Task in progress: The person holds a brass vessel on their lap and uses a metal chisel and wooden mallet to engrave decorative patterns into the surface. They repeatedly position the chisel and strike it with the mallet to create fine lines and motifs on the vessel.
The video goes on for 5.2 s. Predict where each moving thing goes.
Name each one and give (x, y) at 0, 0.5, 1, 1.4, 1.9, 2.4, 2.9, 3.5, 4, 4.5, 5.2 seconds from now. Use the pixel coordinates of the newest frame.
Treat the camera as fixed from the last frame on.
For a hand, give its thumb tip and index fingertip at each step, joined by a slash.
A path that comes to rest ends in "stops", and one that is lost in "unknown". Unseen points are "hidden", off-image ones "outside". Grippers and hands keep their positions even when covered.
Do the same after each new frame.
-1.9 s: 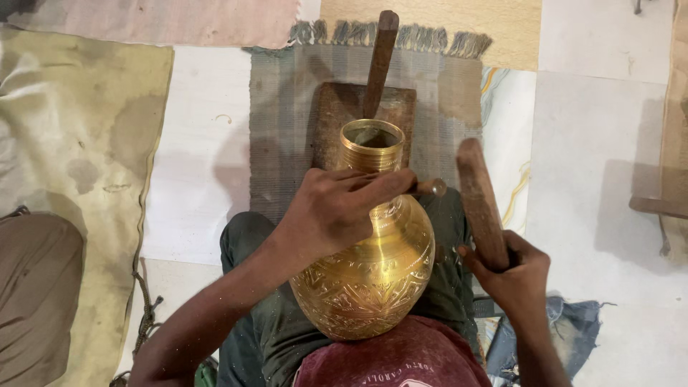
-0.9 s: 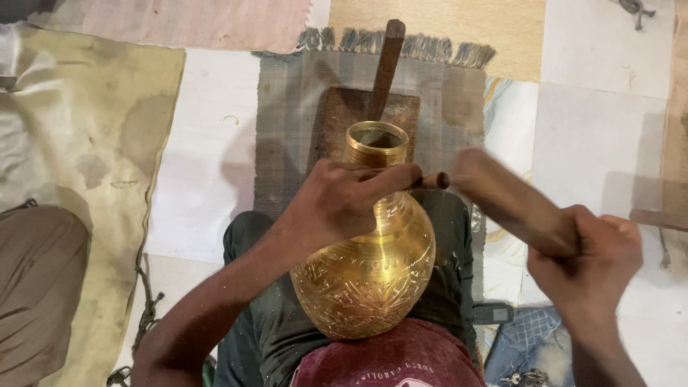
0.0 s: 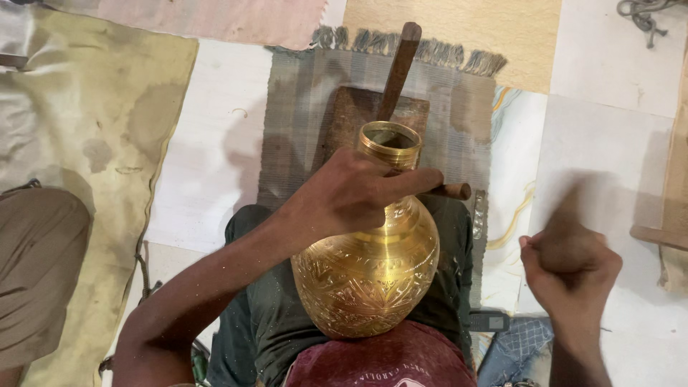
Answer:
metal chisel: (439, 190) (442, 190) (447, 190) (449, 192) (452, 193) (457, 195) (462, 197) (462, 198) (466, 195) (469, 177) (475, 207)
wooden stick mallet: (568, 224) (610, 230) (530, 221) (537, 229) (530, 239) (616, 269) (547, 247) (607, 271) (538, 241) (536, 253) (542, 262)
left hand: (391, 185)/(437, 177) (390, 177)/(441, 176) (399, 172)/(435, 178) (414, 173)/(448, 182) (417, 173)/(454, 182) (415, 180)/(468, 186) (424, 172)/(469, 187) (428, 174)/(466, 189) (421, 172)/(460, 185) (436, 185)/(471, 169) (449, 189)/(457, 196)
right hand: (525, 251)/(534, 250) (524, 248)/(534, 250) (523, 255)/(532, 261) (520, 254)/(533, 275) (513, 257)/(519, 256) (513, 267)/(517, 279) (513, 268)/(516, 283) (515, 262)/(531, 264) (510, 270)/(518, 266) (483, 275)/(496, 276) (506, 270)/(521, 289)

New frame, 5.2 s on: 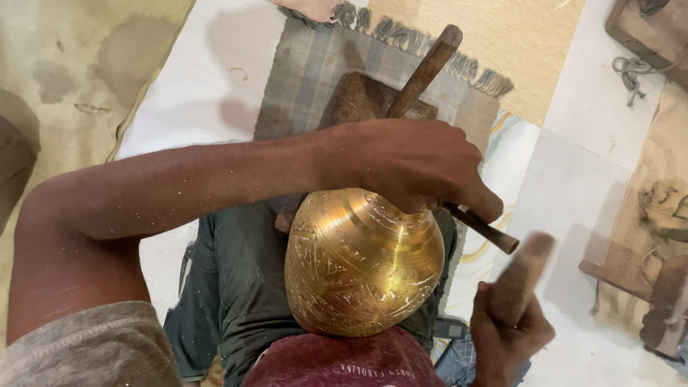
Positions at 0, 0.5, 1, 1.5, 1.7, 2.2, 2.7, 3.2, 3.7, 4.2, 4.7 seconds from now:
metal chisel: (478, 225) (480, 227) (481, 224) (481, 226) (482, 230) (481, 229) (481, 227) (484, 226) (492, 215) (496, 220) (488, 222)
wooden stick mallet: (517, 284) (527, 287) (585, 318) (585, 331) (567, 313) (585, 327) (574, 332) (570, 330) (567, 299) (590, 327) (535, 278)
left hand: (454, 202)/(463, 210) (457, 201)/(469, 211) (454, 201)/(470, 209) (461, 200)/(472, 209) (459, 199)/(471, 211) (462, 197)/(476, 211) (458, 199)/(478, 213) (456, 191)/(474, 205) (456, 177)/(495, 205) (466, 191)/(494, 209) (458, 197)/(481, 205)
right hand: (482, 286)/(494, 306) (485, 285)/(491, 294) (494, 285)/(513, 295) (496, 278)/(515, 287) (488, 290)/(507, 297) (490, 281)/(506, 291) (493, 277)/(509, 287) (495, 274)/(504, 282) (478, 283)/(490, 288) (509, 283)/(531, 294) (494, 277)/(506, 291)

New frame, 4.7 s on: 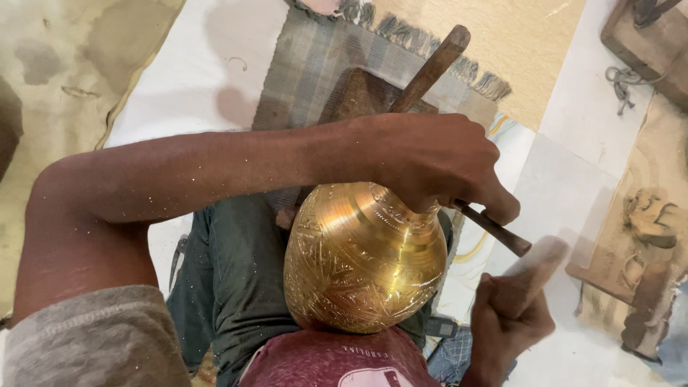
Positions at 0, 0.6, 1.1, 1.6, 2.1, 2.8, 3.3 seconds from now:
wooden stick mallet: (529, 279) (577, 340) (579, 345) (545, 286) (585, 343) (588, 324) (581, 304)
left hand: (459, 199)/(483, 207) (467, 198)/(490, 214) (472, 196)/(500, 216) (469, 194)/(491, 215) (465, 191)/(501, 212) (477, 184)/(510, 217) (463, 181)/(505, 212)
right hand: (489, 278)/(501, 292) (495, 288)/(509, 307) (506, 288)/(512, 298) (503, 290)/(517, 304) (504, 284)/(511, 299) (501, 285)/(516, 305) (501, 287)/(510, 299)

